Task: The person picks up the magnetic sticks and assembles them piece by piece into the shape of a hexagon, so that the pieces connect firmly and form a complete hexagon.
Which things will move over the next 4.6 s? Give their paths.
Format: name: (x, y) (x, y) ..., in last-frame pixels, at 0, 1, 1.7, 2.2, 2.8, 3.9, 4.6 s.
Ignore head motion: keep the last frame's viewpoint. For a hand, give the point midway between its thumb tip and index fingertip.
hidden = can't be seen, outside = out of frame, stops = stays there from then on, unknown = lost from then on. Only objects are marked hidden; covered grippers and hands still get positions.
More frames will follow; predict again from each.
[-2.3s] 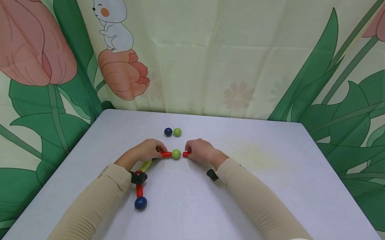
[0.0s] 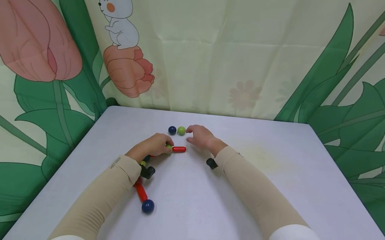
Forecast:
chain of magnetic sticks and balls: (145, 161) (144, 161) (144, 161) (144, 160) (145, 160) (143, 162) (143, 186)
green magnetic ball: (181, 131) (181, 136) (191, 146) (188, 148) (189, 149) (188, 148) (185, 149)
red magnetic stick: hidden hidden hidden hidden (237, 174) (236, 168) (217, 156)
right hand: (188, 137) (183, 135) (192, 146) (189, 147) (215, 151) (238, 170) (219, 158)

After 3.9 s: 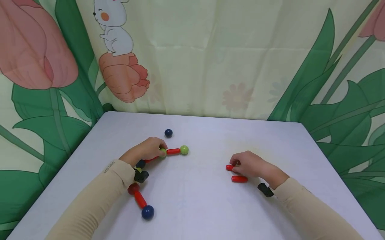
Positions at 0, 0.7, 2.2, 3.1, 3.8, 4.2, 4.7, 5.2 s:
chain of magnetic sticks and balls: (141, 165) (141, 189) (141, 189) (132, 194) (131, 196) stops
red magnetic stick: (173, 151) (171, 154) (172, 156) (160, 158) stops
green magnetic ball: (184, 150) (181, 151) (182, 155) (170, 155) (167, 155) (167, 158) stops
red magnetic stick: (231, 167) (213, 156) (191, 155) (181, 153) (178, 153) (179, 156) stops
left hand: (167, 153) (168, 157) (171, 158) (158, 160) stops
right hand: (234, 169) (215, 158) (193, 156) (199, 157) (195, 149) (178, 138) (171, 135) (170, 140)

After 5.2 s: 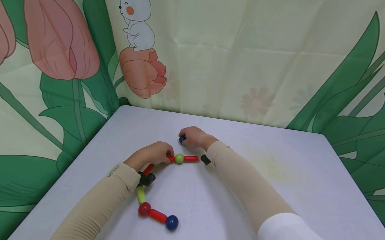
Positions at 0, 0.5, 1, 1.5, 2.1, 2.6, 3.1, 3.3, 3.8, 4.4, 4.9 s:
dark blue magnetic ball: (182, 139) (202, 145) (208, 157) (206, 158) (203, 157) (203, 158) stops
red magnetic stick: (249, 189) (249, 189) (249, 189) (249, 189) (249, 189) (249, 189) (249, 189) (251, 188) (239, 174) (219, 162) (213, 161)
right hand: (183, 140) (203, 146) (210, 157) (204, 160) (202, 158) (222, 161) (245, 180) (249, 186) (239, 178) (219, 165) (213, 163)

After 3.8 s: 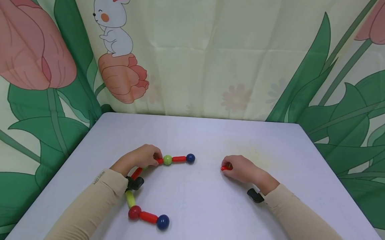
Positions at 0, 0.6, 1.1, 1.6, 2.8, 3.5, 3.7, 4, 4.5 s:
chain of magnetic sticks and balls: (131, 198) (130, 198) (131, 198) (131, 198) (127, 187) (130, 183) (132, 183) (138, 175) (154, 195)
red magnetic stick: (160, 161) (160, 161) (160, 161) (160, 161) (156, 162) (154, 160) stops
red magnetic stick: (226, 168) (205, 159) (199, 159) (201, 159) (200, 160) (198, 161) (196, 162) (193, 162) (191, 166)
left hand: (160, 164) (161, 164) (161, 164) (161, 163) (158, 219) (172, 203) (176, 199) (181, 194) (186, 187)
right hand: (225, 172) (206, 162) (200, 160) (203, 161) (203, 160) (200, 161) (198, 162) (195, 162) (192, 162)

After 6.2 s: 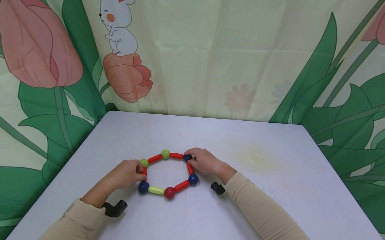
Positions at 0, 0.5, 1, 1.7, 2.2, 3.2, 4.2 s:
chain of magnetic sticks and balls: (144, 187) (155, 185) (164, 187) (186, 198) (193, 197) (205, 196) (213, 194)
red magnetic stick: (155, 159) (166, 157) (170, 157) (174, 167) (176, 168) (177, 177) (182, 178)
green magnetic ball: (166, 154) (177, 154) (180, 152) (178, 157) (178, 159) (177, 166) (180, 167)
red magnetic stick: (176, 156) (188, 155) (191, 153) (188, 152) (187, 152) (184, 157) (185, 157)
dark blue magnetic ball: (188, 158) (199, 157) (202, 154) (197, 147) (195, 146) (190, 150) (189, 149)
red magnetic stick: (191, 169) (202, 170) (206, 162) (205, 154) (204, 152) (201, 150) (200, 150)
left hand: (145, 178) (158, 177) (160, 167) (168, 180) (175, 184) (180, 186) (183, 169)
right hand: (188, 159) (201, 158) (209, 164) (216, 161) (214, 157) (216, 154) (219, 170)

